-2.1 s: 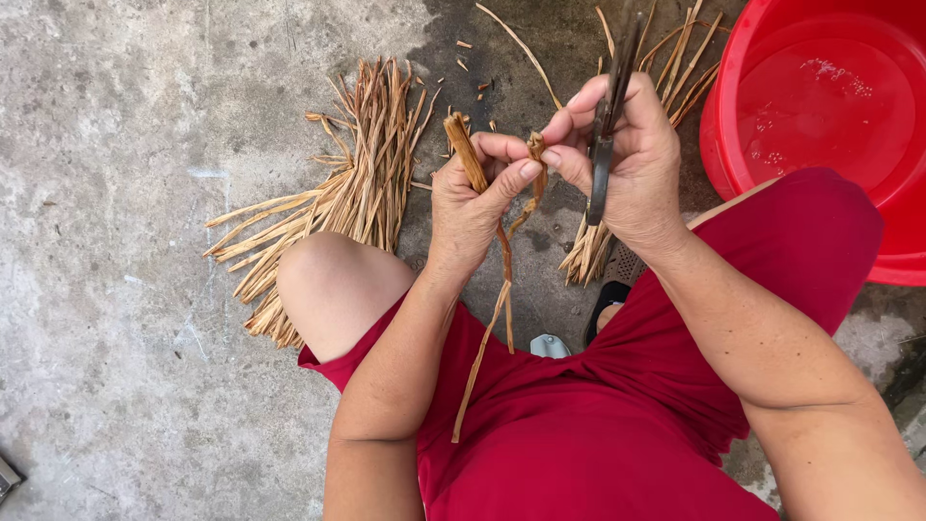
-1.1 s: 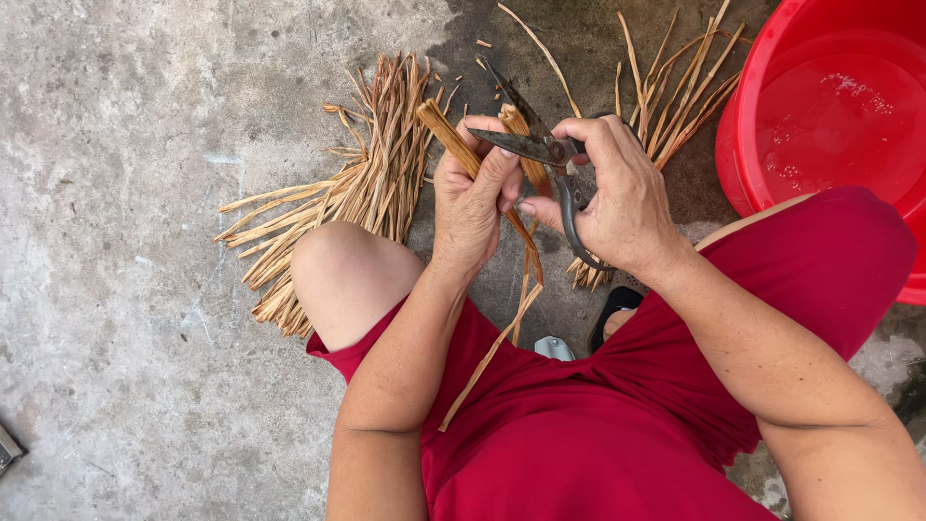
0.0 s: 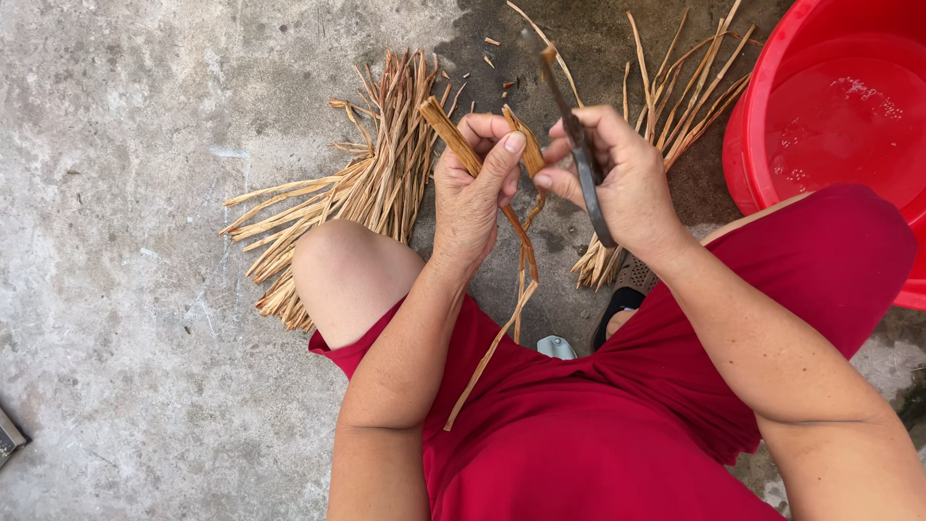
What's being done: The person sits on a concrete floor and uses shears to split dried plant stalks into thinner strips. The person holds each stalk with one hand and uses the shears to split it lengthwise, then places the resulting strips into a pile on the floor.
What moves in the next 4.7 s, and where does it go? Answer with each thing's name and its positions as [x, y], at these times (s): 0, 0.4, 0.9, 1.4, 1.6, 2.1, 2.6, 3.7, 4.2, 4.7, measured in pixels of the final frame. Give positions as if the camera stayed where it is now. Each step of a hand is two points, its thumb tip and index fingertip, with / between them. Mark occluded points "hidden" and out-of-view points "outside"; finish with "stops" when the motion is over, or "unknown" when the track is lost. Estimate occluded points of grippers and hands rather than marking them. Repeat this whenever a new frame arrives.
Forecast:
dark metal shears: [579, 140] [612, 127] [612, 134] [601, 127] [582, 134] [567, 148] [547, 159] [548, 163] [564, 137] [565, 131]
pair of dried stalks: [521, 224] [523, 228] [533, 228] [549, 230] [538, 224] [549, 194] [545, 198] [541, 225] [530, 219] [528, 215]
left hand: [512, 138]/[510, 138] [531, 142]/[526, 139] [588, 179]/[574, 130] [557, 160]/[563, 126] [554, 160]/[554, 138] [487, 139]/[493, 125] [488, 143]/[488, 129] [483, 137]/[485, 132] [509, 148]/[505, 120] [530, 156]/[537, 132]
right hand: [535, 181]/[554, 140] [560, 148]/[587, 105] [559, 157]/[592, 114] [564, 160]/[598, 108] [555, 169]/[582, 111] [537, 213]/[562, 129] [524, 224]/[548, 144] [520, 218]/[545, 159] [532, 169]/[546, 121] [537, 158]/[559, 111]

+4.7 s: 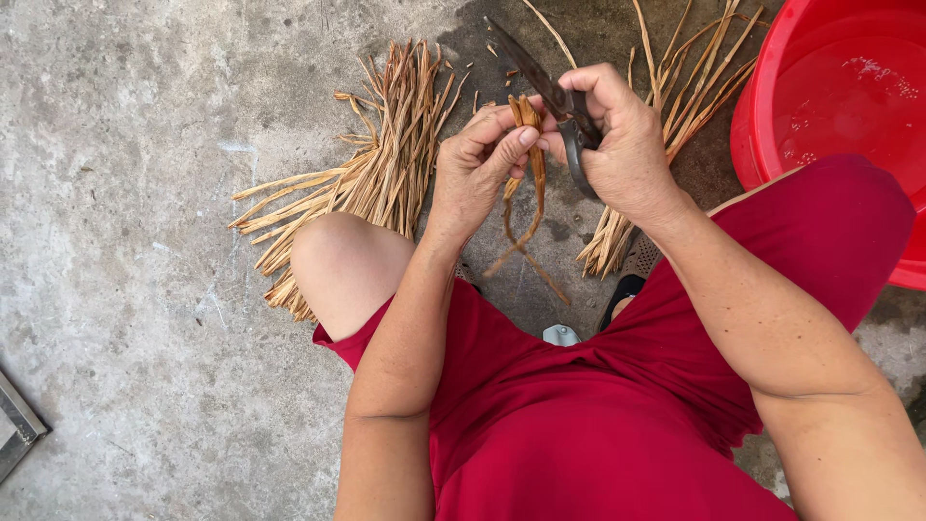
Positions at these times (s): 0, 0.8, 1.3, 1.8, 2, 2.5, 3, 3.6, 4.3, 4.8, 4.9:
dark metal shears: [564, 109] [595, 87] [761, 110] [925, 134] [899, 128] [834, 134] [778, 138] [711, 16] [693, 35] [616, 97] [613, 99]
pair of dried stalks: [528, 195] [554, 198] [611, 186] [644, 179] [633, 188] hidden hidden hidden hidden hidden hidden
pair of dried stalks: hidden hidden hidden hidden hidden hidden hidden [485, 31] [525, 94] [482, 91] [474, 88]
left hand: [530, 135]/[537, 111] [566, 160]/[559, 127] [659, 30]/[662, 18] [639, 223]/[661, 206] [619, 245]/[657, 225] [446, 145]/[446, 135] [400, 148]/[387, 144] [486, 48]/[485, 35] [534, 108]/[546, 103] [491, 109]/[498, 97] [483, 109]/[490, 98]
right hand: [537, 137]/[558, 88] [553, 123]/[576, 67] unknown

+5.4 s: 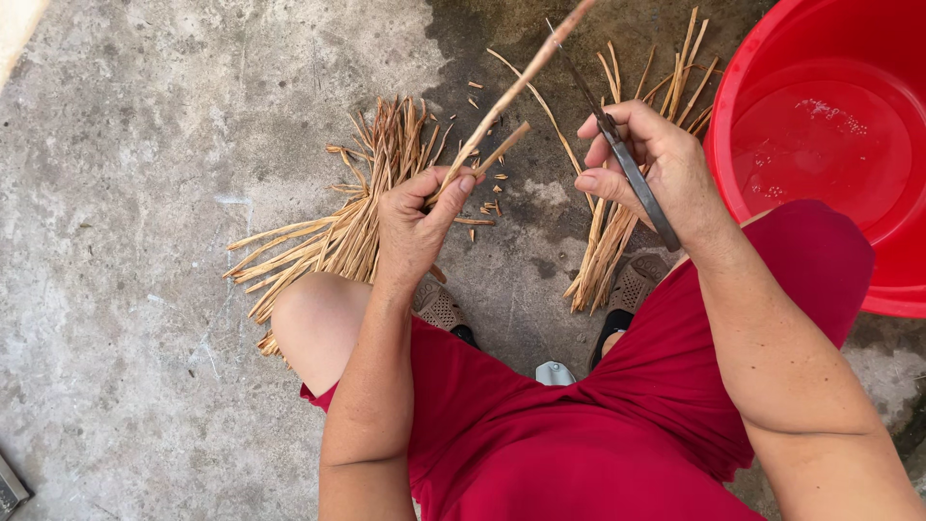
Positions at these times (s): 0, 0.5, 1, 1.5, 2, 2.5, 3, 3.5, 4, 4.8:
dark metal shears: [608, 130] [600, 129] [532, 157] [518, 241] [528, 241] [572, 130] [609, 107] [637, 97] [642, 94] [616, 124]
pair of dried stalks: [463, 162] [449, 152] [520, 144] [517, 252] [452, 238] [526, 249] [532, 232] [539, 235] [545, 231] [539, 226]
left hand: [469, 183]/[473, 172] [459, 169]/[468, 160] [483, 181]/[483, 150] [461, 146]/[497, 141] [399, 137]/[416, 124] [552, 208]/[533, 194] [9, 410]/outside unknown
right hand: [575, 182]/[588, 137] [559, 169]/[571, 136] [510, 195]/[511, 172] [505, 258]/[491, 229] [516, 259]/[500, 226] [531, 168]/[545, 129] [553, 148]/[564, 111] [574, 139]/[588, 99] [578, 138]/[595, 105] [558, 164]/[572, 125]

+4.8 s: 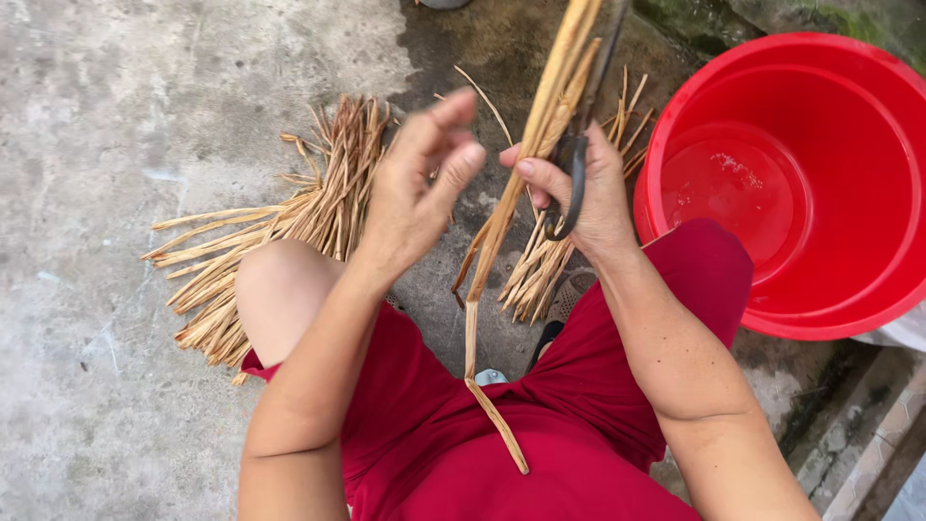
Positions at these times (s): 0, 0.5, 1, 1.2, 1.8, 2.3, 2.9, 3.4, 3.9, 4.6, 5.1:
dark metal shears: [577, 130] [521, 141] [559, 125] [563, 128] [560, 124] [495, 156] [486, 164] [504, 142] [526, 134] [539, 136] [521, 145]
pair of dried stalks: [501, 217] [473, 214] [471, 222] [475, 228] [469, 203] [461, 206] [458, 212] [461, 214] [464, 202] [474, 204] [464, 217]
left hand: [482, 148]/[472, 86] [480, 145]/[489, 134] [489, 164]/[495, 155] [495, 164]/[495, 155] [474, 153]/[475, 145] [458, 148]/[457, 145] [451, 146]/[450, 150] [458, 152]/[457, 150] [465, 157]/[466, 151] [452, 154]/[458, 154] [476, 174]/[478, 162]
right hand: [523, 160]/[539, 127] [489, 177]/[491, 142] [513, 156]/[528, 113] [516, 153]/[529, 110] [509, 157]/[535, 101] [463, 212]/[494, 137] [455, 208]/[477, 164] [468, 180]/[484, 148] [491, 158]/[516, 121] [497, 174]/[518, 134] [485, 186]/[491, 143]

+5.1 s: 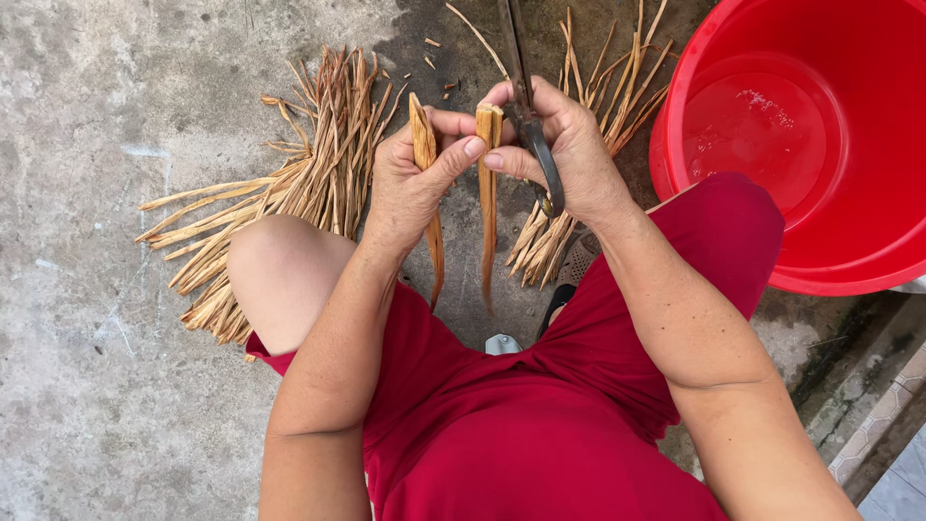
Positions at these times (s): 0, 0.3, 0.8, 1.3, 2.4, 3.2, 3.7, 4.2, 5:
dark metal shears: [525, 109] [532, 103] [482, 132] [477, 140] [487, 124] [682, 137] [816, 146] [768, 123] [704, 107]
pair of dried stalks: [463, 195] [447, 196] [445, 204] [450, 205] [443, 194] [632, 150] [569, 154] [577, 174] hidden
left hand: [475, 146]/[476, 130] [448, 129]/[437, 116] [431, 118]/[426, 112] [425, 112]/[422, 110] [439, 107]/[441, 97] [678, 202]/[691, 193] [566, 244]/[579, 246] [550, 239]/[577, 226] [353, 177]/[331, 177]
right hand: [485, 159]/[490, 108] [482, 151]/[500, 83] [451, 195]/[472, 119] [438, 197]/[464, 130] [459, 159]/[476, 145] unknown

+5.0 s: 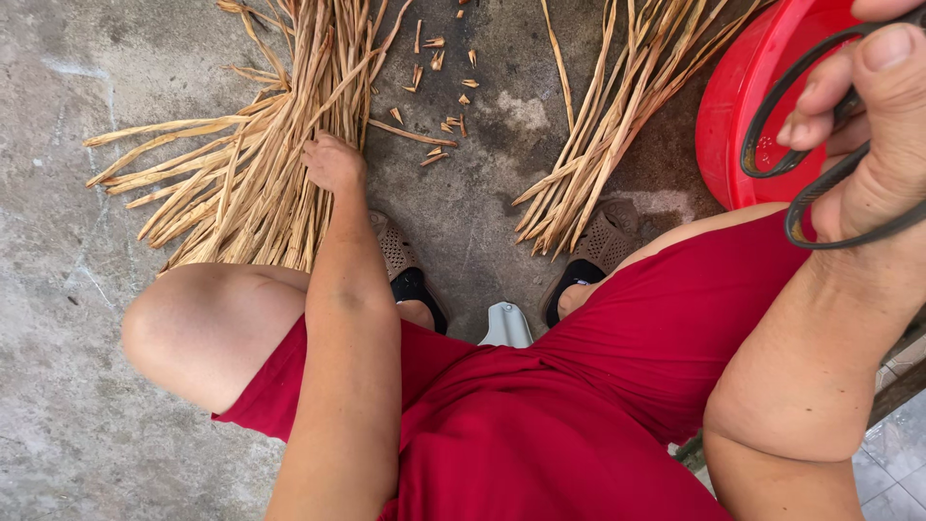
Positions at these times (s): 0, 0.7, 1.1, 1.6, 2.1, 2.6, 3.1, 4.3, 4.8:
dark metal shears: [839, 145] [854, 131] [829, 107] [684, 104] [603, 160] [536, 186] [581, 141] [666, 127] [683, 118]
pair of dried stalks: hidden hidden [371, 56] [507, 132] [567, 116] [506, 147] [487, 141] [477, 147] [497, 180]
left hand: [345, 131]/[317, 131] [340, 82]/[309, 67] [396, 51]/outside [513, 158]/[537, 125] [514, 164]/[522, 93] [482, 135]/[506, 108] [488, 124]/[492, 106] [488, 179]/[488, 169] [495, 213]/[494, 198]
right hand: [885, 86]/[857, 75] [901, 45]/[880, 40] [731, 124]/[745, 102] [586, 162]/[632, 107] [539, 178]/[580, 132] [501, 242]/[523, 192] [524, 199]/[545, 150] [598, 160]/[631, 111] [618, 159]/[650, 126]

